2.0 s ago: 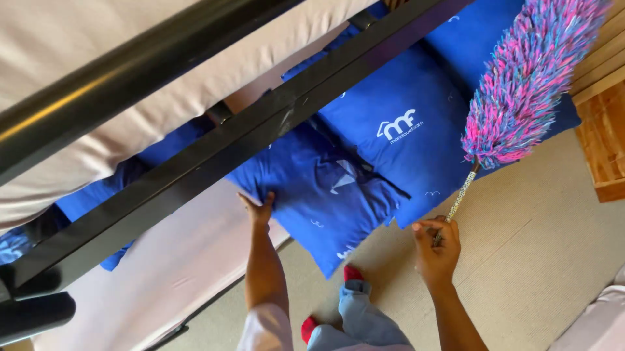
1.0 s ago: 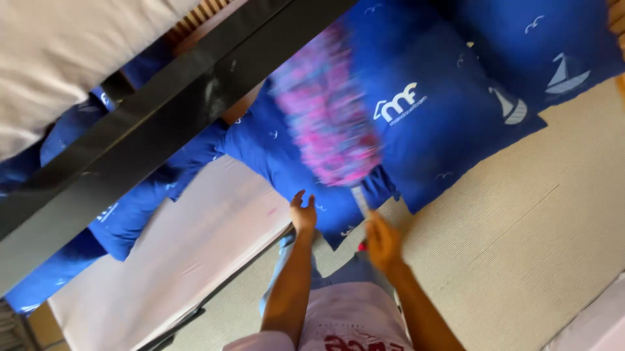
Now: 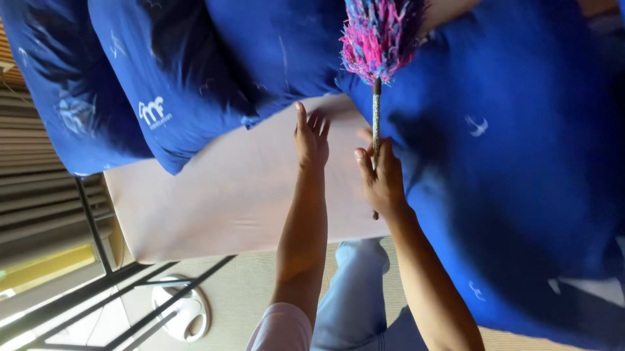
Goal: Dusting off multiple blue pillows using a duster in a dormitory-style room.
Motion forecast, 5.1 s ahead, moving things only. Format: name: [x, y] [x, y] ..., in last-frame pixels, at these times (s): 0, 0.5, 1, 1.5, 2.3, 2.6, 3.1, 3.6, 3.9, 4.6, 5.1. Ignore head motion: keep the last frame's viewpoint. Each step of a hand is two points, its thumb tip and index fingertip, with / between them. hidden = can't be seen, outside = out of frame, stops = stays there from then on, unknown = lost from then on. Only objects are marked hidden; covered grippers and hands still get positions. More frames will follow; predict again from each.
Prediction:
pink and blue fluffy duster: [379, 44] outside [560, 187] [324, 267] outside outside outside [272, 309] [313, 307] [269, 235] [206, 259]
blue nautical-print pillow: [278, 51] [263, 39] outside outside outside outside outside outside [250, 284] [279, 250] [261, 331]
left hand: [297, 110]/[306, 109] [197, 62]/[194, 36] outside outside outside outside outside outside [319, 331]/[304, 340] [330, 275]/[335, 278] outside
right hand: [359, 151]/[370, 135] [408, 111]/[430, 86] [458, 338]/[458, 269] outside outside outside outside [333, 327]/[320, 316] [335, 292]/[330, 287] [315, 273]/[315, 257] [268, 314]/[268, 305]

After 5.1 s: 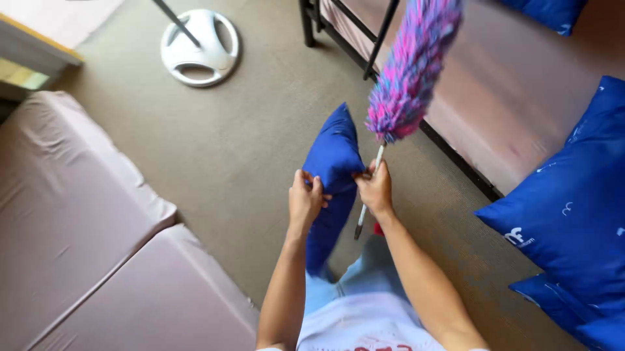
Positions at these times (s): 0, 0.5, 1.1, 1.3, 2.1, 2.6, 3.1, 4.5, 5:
pink and blue fluffy duster: [408, 83] [240, 114] [275, 151] [244, 139] [297, 115] [354, 97] [218, 72] [226, 95] [298, 129]
blue nautical-print pillow: [332, 175] [283, 242] [235, 202] [252, 233] [257, 204] [261, 212] [291, 225] [228, 225] [243, 205]
left hand: [319, 178]/[314, 184] [258, 211]/[238, 212] [149, 238]/[183, 215] [167, 216]/[199, 203] [180, 209]/[198, 184] [184, 219]/[207, 201] [236, 240]/[241, 231] [148, 261]/[151, 236] [168, 220]/[170, 199]
right hand: [354, 175]/[368, 172] [283, 221]/[297, 212] [337, 232]/[326, 210] [337, 249]/[331, 226] [355, 240]/[353, 210] [358, 232]/[358, 205] [295, 205]/[294, 189] [321, 226]/[312, 195] [347, 241]/[346, 216]

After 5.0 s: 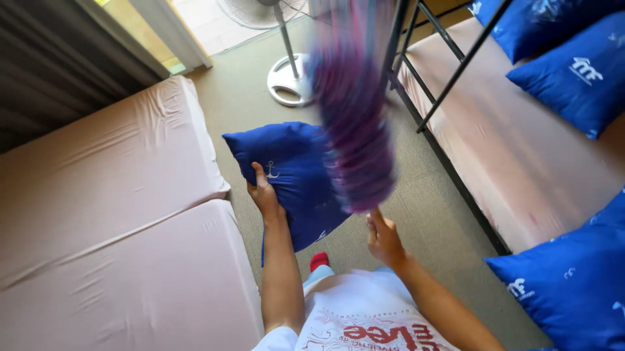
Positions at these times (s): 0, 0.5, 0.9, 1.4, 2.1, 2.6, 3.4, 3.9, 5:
pink and blue fluffy duster: [353, 122] [350, 135] [432, 85] [284, 81] [358, 134] [329, 101] [351, 103] [360, 136] [377, 137]
blue nautical-print pillow: [298, 180] [307, 173] [319, 209] [341, 175] [271, 153] [271, 173] [287, 161] [298, 164] [345, 196]
left hand: [255, 165]/[255, 158] [262, 166]/[266, 160] [252, 203]/[260, 190] [297, 201]/[262, 175] [281, 164]/[272, 159] [280, 170]/[278, 166] [294, 164]/[296, 171] [291, 161]/[296, 170] [276, 184]/[276, 183]
right hand: [374, 214]/[377, 190] [380, 207]/[383, 186] [377, 179]/[394, 152] [339, 164]/[338, 156] [381, 203]/[378, 177] [373, 202]/[366, 176] [383, 212]/[385, 187] [389, 230]/[391, 207] [343, 194]/[347, 190]

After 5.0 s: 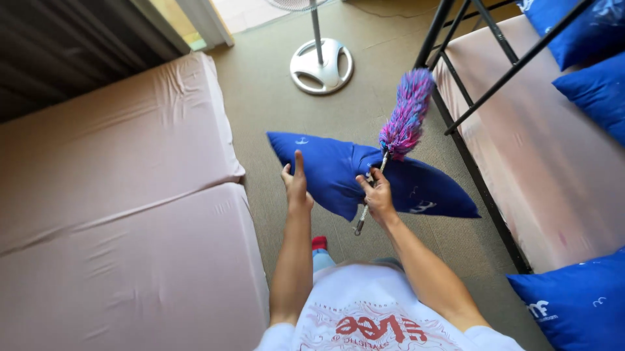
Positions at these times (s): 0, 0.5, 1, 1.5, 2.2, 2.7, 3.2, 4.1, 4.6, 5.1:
pink and blue fluffy duster: [405, 119] [386, 97] [344, 135] [316, 147] [389, 69] [400, 80] [480, 84] [445, 84] [400, 91] [340, 143]
blue nautical-print pillow: [363, 177] [365, 171] [287, 117] [268, 127] [315, 151] [311, 132] [312, 128] [291, 129] [287, 116] [300, 138]
left hand: [295, 156]/[293, 156] [327, 136]/[329, 138] [301, 122]/[291, 113] [271, 127]/[264, 122] [298, 138]/[292, 135] [297, 133]/[287, 124] [294, 133]/[279, 123] [278, 137]/[262, 128] [272, 129]/[254, 119] [285, 148]/[270, 131]
right hand: [361, 175]/[366, 171] [375, 184]/[383, 185] [390, 210]/[389, 196] [372, 211]/[369, 197] [411, 177]/[412, 157] [408, 198]/[413, 180] [423, 184]/[438, 160] [416, 202]/[424, 174] [399, 205]/[391, 188] [381, 212]/[381, 194]

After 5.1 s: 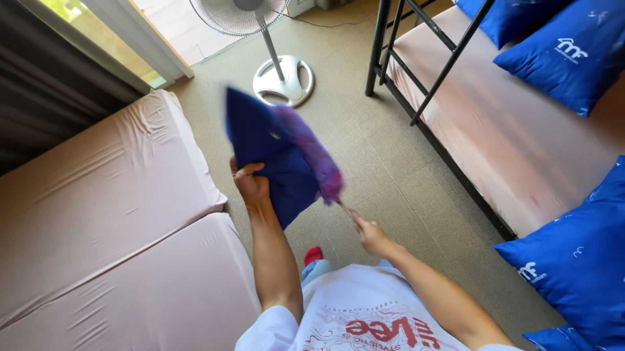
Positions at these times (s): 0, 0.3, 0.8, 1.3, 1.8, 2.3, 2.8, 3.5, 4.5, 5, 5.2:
pink and blue fluffy duster: [312, 158] [385, 96] [294, 48] [323, 33] [359, 38] [309, 145] [317, 142] [357, 82] [328, 105] [298, 126] [374, 98]
blue nautical-print pillow: [271, 158] [282, 178] [288, 191] [312, 129] [304, 137] [298, 176] [299, 178] [296, 183] [295, 176] [299, 176] [302, 165]
left hand: [258, 169]/[241, 155] [258, 207]/[252, 183] [233, 229]/[225, 202] [262, 197]/[212, 196] [250, 177]/[264, 171] [272, 150]/[284, 176] [255, 160]/[272, 158] [257, 172]/[269, 164] [264, 168]/[272, 160] [267, 165]/[274, 154] [274, 181]/[283, 164]
right hand: [363, 219]/[360, 201] [356, 171]/[378, 141] [323, 134]/[325, 136] [327, 93]/[329, 103] [351, 101]/[359, 78] [361, 206]/[359, 185] [362, 203]/[357, 186] [368, 192]/[372, 168] [367, 205]/[366, 188] [359, 210]/[359, 189] [370, 149]/[378, 134]

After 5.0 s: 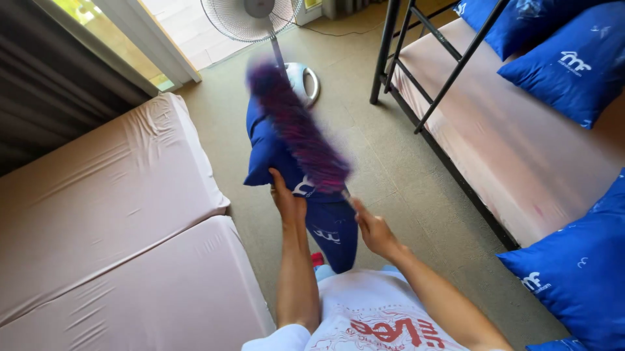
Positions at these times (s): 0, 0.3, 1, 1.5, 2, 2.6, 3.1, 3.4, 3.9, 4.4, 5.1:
pink and blue fluffy duster: [303, 132] [378, 105] [226, 58] [356, 139] [349, 144] [394, 133] [410, 44] [314, 44] [311, 114] [312, 146] [301, 105]
blue nautical-print pillow: [303, 180] [306, 170] [319, 158] [278, 188] [282, 189] [280, 181] [321, 166] [334, 143] [267, 165] [240, 174] [213, 165]
left hand: [271, 169]/[278, 158] [278, 185]/[287, 168] [270, 163]/[234, 156] [214, 174]/[214, 171] [204, 187]/[217, 174] [224, 190]/[235, 174] [244, 230]/[227, 217] [310, 188]/[266, 173] [251, 171]/[244, 168] [223, 185]/[215, 183] [179, 181]/[171, 175]
right hand: [361, 215]/[362, 195] [374, 155]/[381, 140] [280, 163]/[289, 150] [383, 194]/[378, 176] [371, 200]/[368, 184] [385, 178]/[392, 168] [351, 113]/[361, 126] [308, 136]/[321, 140] [356, 188]/[346, 167] [356, 213]/[348, 192] [365, 218]/[365, 195]

